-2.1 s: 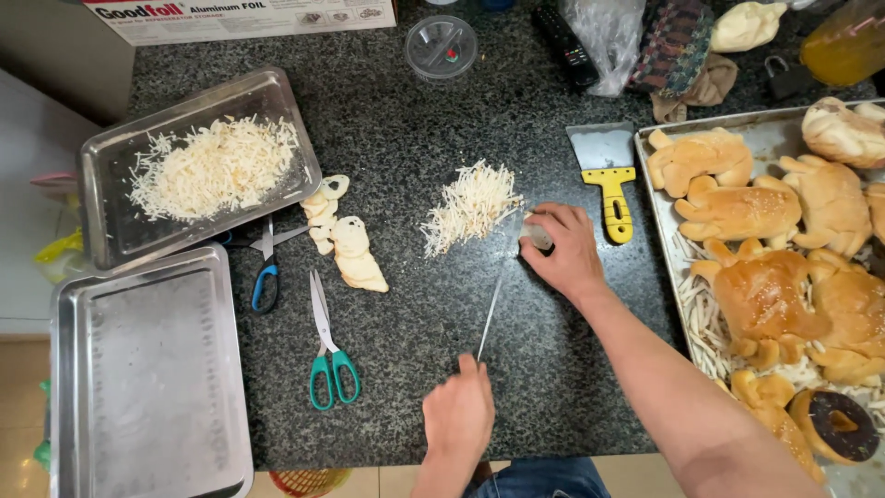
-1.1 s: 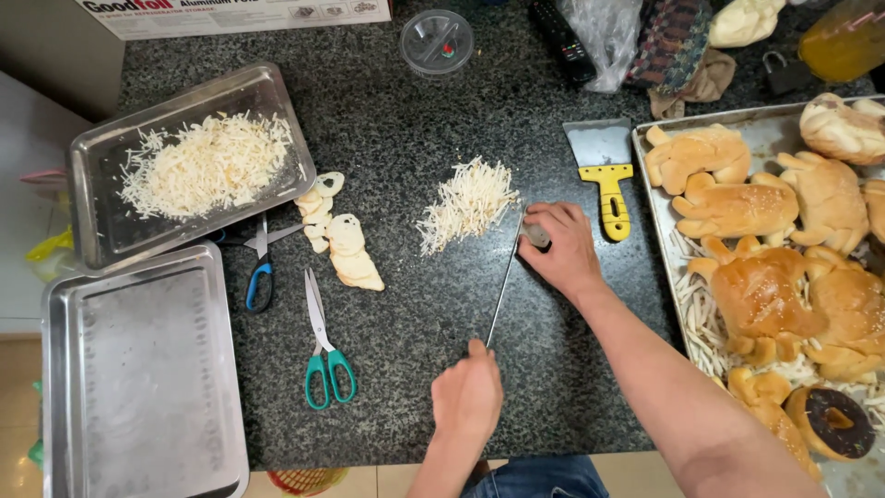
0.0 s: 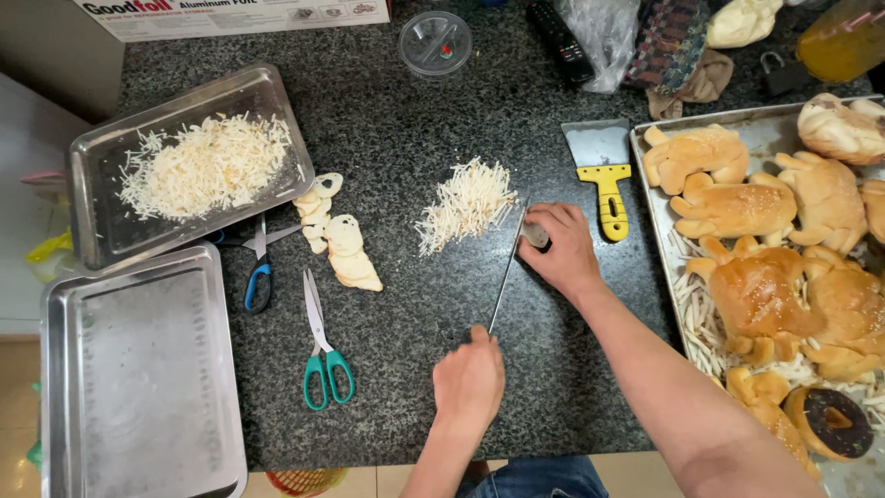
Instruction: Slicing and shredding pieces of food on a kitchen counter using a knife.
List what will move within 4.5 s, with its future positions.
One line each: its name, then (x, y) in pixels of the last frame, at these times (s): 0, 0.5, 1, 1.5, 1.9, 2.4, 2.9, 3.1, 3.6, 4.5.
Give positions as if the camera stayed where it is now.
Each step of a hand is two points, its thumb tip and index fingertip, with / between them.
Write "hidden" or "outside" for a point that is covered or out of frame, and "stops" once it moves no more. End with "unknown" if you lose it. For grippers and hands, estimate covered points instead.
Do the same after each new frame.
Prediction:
long kitchen knife: (503, 281) (506, 281) (487, 295) (505, 281) (507, 276) (508, 277) (493, 290) (506, 278) (509, 273) (505, 284)
left hand: (491, 343)/(479, 350) (495, 345)/(482, 350) (475, 363)/(462, 371) (493, 343)/(479, 347) (494, 335)/(480, 343) (496, 339)/(483, 345) (481, 351)/(467, 359) (495, 337)/(479, 340) (493, 334)/(482, 335) (492, 344)/(479, 349)

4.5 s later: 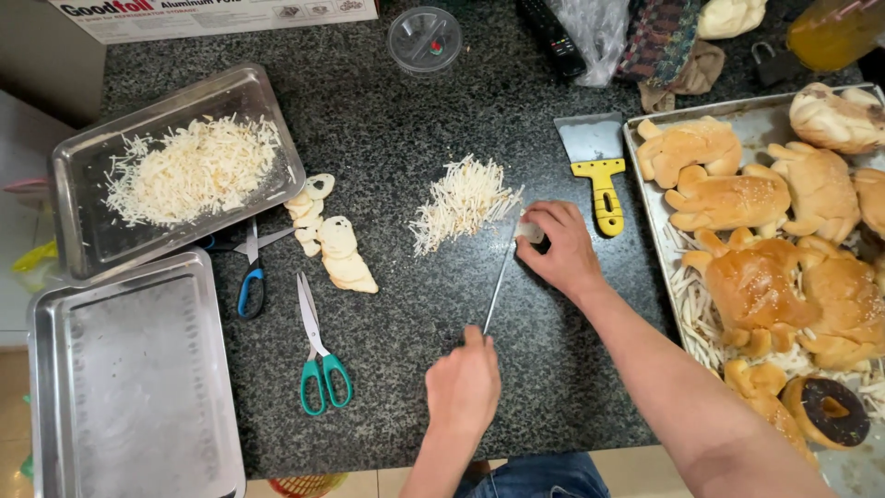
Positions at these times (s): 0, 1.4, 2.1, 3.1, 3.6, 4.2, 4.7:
left hand: (486, 344)/(474, 349) (484, 367)/(470, 370) (491, 342)/(477, 347) (494, 344)/(482, 346) (480, 352)/(471, 358) (496, 331)/(483, 334) (490, 355)/(476, 359)

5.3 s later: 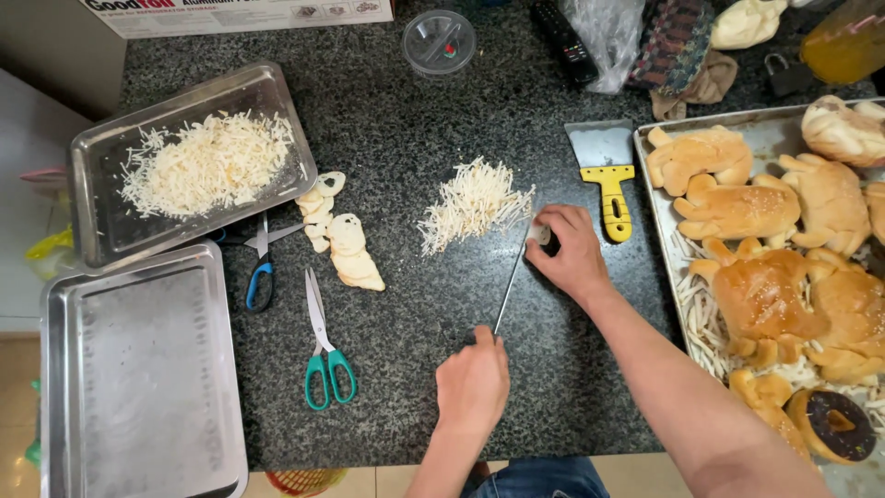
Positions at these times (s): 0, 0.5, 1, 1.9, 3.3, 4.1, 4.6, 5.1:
long kitchen knife: (510, 282) (516, 275) (509, 291) (511, 284) (498, 297) (516, 280) (512, 287) (497, 310)
left hand: (496, 344)/(484, 350) (502, 333)/(491, 342) (497, 356)/(482, 357) (495, 345)/(482, 350) (482, 359)/(470, 365) (498, 341)/(486, 345) (497, 351)/(483, 358) (480, 375)/(467, 374)

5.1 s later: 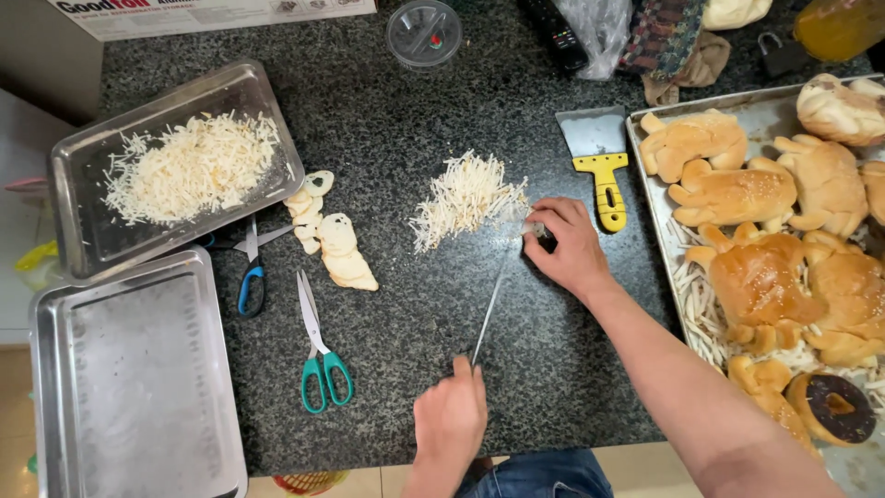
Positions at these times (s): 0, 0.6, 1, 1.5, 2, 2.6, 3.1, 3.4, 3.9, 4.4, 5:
long kitchen knife: (489, 307) (504, 283) (502, 293) (492, 314) (508, 281) (503, 292) (495, 307) (503, 280) (513, 271) (507, 282) (503, 284)
left hand: (474, 373)/(461, 372) (491, 344)/(478, 349) (487, 358)/(474, 363) (474, 380)/(460, 385) (495, 344)/(481, 347) (489, 357)/(476, 363) (479, 376)/(463, 370) (487, 345)/(475, 348) (499, 329)/(486, 330) (492, 347)/(479, 349) (488, 350)/(473, 354)

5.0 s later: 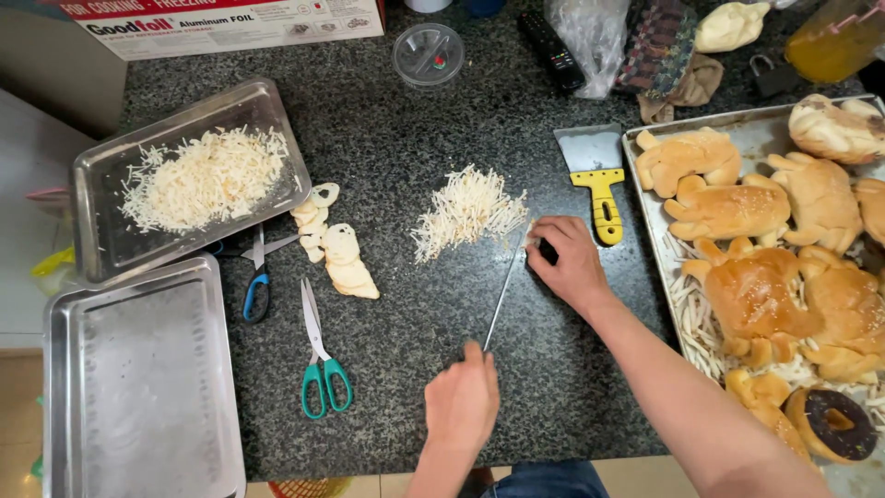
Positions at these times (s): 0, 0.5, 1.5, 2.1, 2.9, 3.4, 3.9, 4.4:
left hand: (487, 361)/(473, 365) (494, 356)/(479, 361) (487, 380)/(474, 384) (494, 358)/(480, 362) (498, 356)/(484, 359) (481, 364)/(467, 370) (482, 350)/(469, 358) (500, 350)/(488, 357)

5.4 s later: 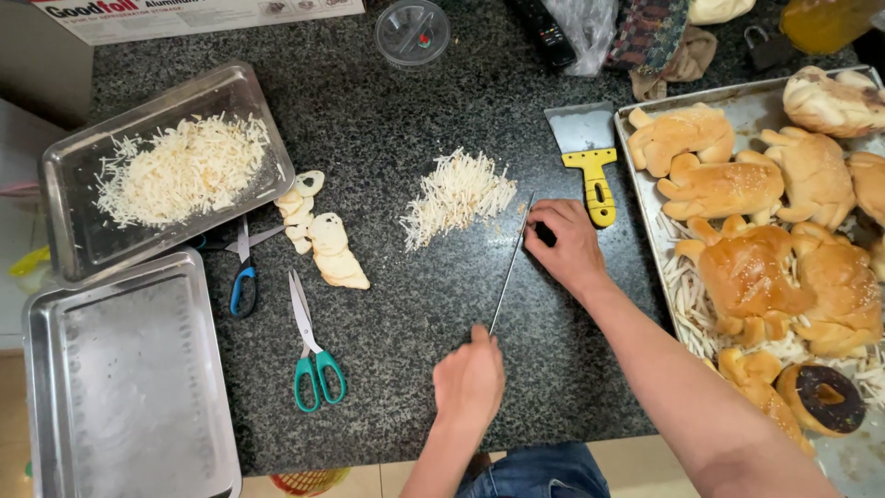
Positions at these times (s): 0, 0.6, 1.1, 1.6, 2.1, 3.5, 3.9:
long kitchen knife: (506, 282) (507, 279) (509, 270) (501, 302) (509, 279) (502, 286) (510, 284)
left hand: (492, 344)/(479, 349) (492, 343)/(479, 350) (494, 331)/(480, 332) (484, 371)/(470, 372) (494, 342)/(481, 347) (486, 350)/(474, 352) (495, 346)/(481, 351)

